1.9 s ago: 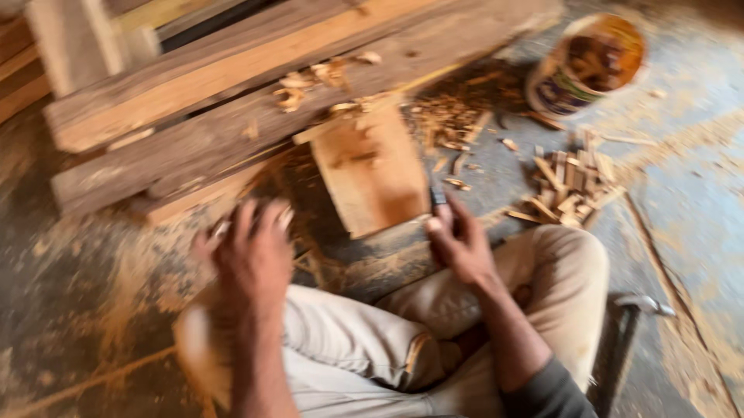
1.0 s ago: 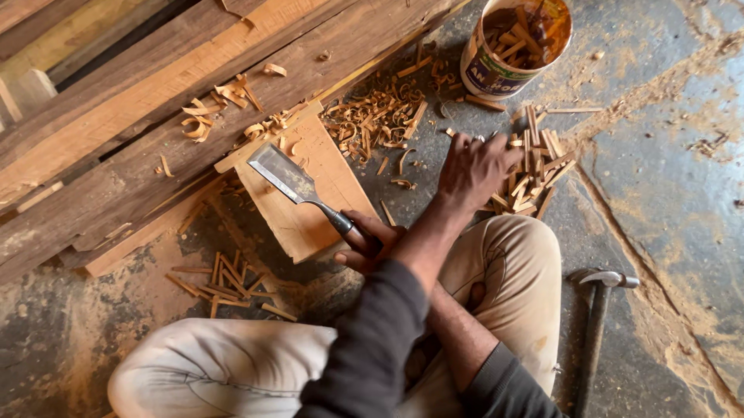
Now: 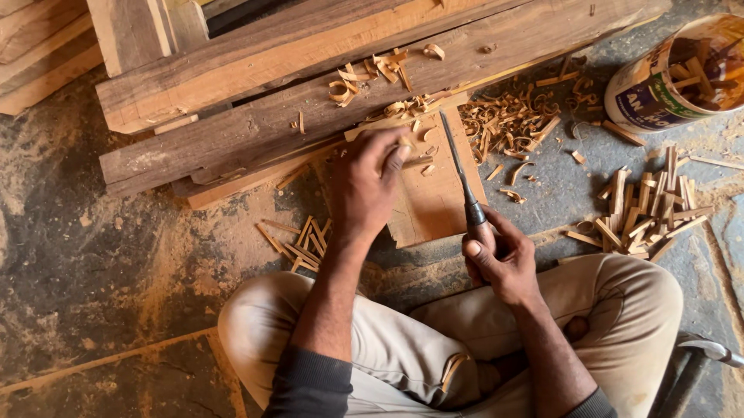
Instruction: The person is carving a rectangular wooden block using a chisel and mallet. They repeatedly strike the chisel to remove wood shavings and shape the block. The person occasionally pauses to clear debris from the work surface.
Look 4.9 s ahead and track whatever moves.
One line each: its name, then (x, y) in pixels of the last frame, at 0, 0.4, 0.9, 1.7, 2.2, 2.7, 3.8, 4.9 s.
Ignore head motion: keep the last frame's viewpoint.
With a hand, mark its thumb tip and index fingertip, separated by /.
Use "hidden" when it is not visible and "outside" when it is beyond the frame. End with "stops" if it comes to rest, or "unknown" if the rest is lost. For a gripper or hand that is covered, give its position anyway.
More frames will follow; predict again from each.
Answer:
wide steel chisel with wooden handle: (467, 193) (470, 194) (471, 190) (492, 185) (506, 179) (506, 179) (461, 219) (447, 223)
small thin wooden peg: (407, 144) (399, 148) (395, 147) (395, 143) (423, 134) (410, 138) (407, 142) (413, 145)
left hand: (404, 153)/(403, 132) (399, 147)/(390, 125) (399, 167)/(388, 137) (393, 162)/(393, 161) (420, 154)/(415, 156) (403, 167)/(406, 156) (407, 177)/(404, 140) (427, 172)/(416, 180)
right hand: (468, 244)/(475, 207) (471, 246)/(478, 208) (475, 241)/(479, 205) (491, 240)/(495, 197) (501, 235)/(505, 198) (500, 235)/(504, 198) (488, 283)/(495, 239) (456, 272)/(468, 240)

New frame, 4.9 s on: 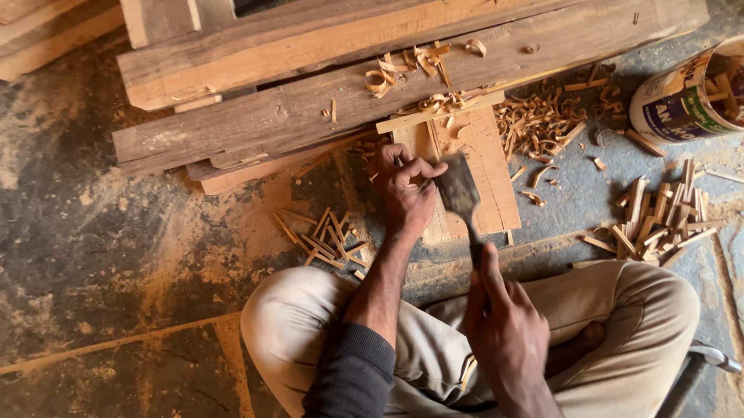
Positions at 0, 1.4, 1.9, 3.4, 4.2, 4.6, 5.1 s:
wide steel chisel with wooden handle: (470, 223) (480, 227) (473, 226) (480, 233) (479, 228) (475, 228) (466, 207)
left hand: (445, 169)/(434, 177) (442, 162)/(424, 150) (433, 165)/(434, 162) (442, 170)/(422, 161) (445, 170)/(439, 178) (447, 171)/(437, 186) (439, 179)/(440, 168)
right hand: (476, 271)/(489, 241) (493, 277)/(504, 249) (481, 275)/(493, 247) (491, 287)/(501, 253) (486, 283)/(496, 248) (475, 282)/(489, 247) (471, 260)/(481, 221)

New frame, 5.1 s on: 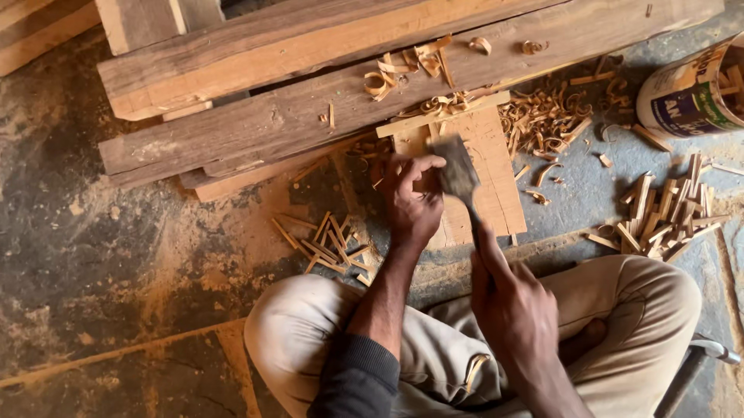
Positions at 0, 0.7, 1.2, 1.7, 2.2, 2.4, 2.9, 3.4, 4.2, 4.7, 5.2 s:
wide steel chisel with wooden handle: (470, 207) (470, 219) (461, 189) (469, 213) (495, 194) (562, 201) (541, 194) (539, 196) (487, 224) (486, 227) (481, 226)
left hand: (440, 176)/(441, 166) (445, 168)/(439, 183) (440, 179)/(445, 165) (441, 166)/(440, 177) (445, 160)/(430, 148) (444, 152)/(429, 154) (440, 153)/(426, 166) (438, 154)/(422, 152) (437, 179)/(432, 133) (434, 180)/(435, 136) (430, 168)/(441, 153)
right hand: (475, 261)/(485, 222) (468, 274)/(482, 236) (463, 241)/(474, 201) (466, 257)/(479, 216) (520, 223)/(506, 218) (564, 237)/(548, 217) (550, 231)/(537, 202) (546, 233)/(534, 206) (504, 280)/(515, 241) (500, 282)/(511, 244) (493, 283)/(506, 244)

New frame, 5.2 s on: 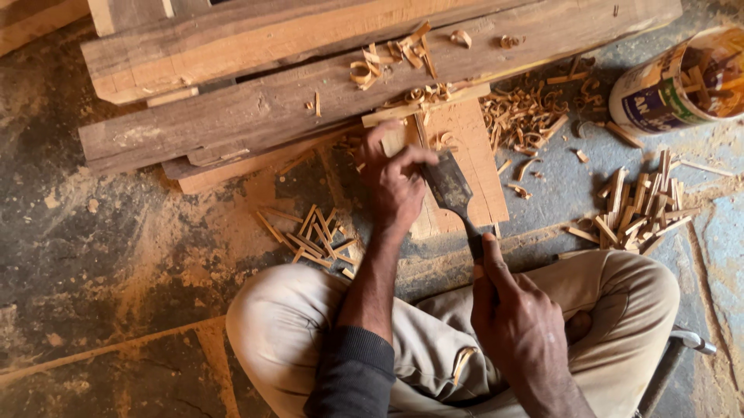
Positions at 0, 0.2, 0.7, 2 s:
wide steel chisel with wooden handle: (465, 218) (459, 214) (448, 175) (449, 173)
left hand: (415, 165)/(426, 149) (430, 165)/(424, 172) (428, 168)/(426, 158) (430, 156)/(421, 146)
right hand: (477, 274)/(489, 236) (468, 271)/(483, 231) (457, 229)/(466, 191) (459, 218)/(466, 192)

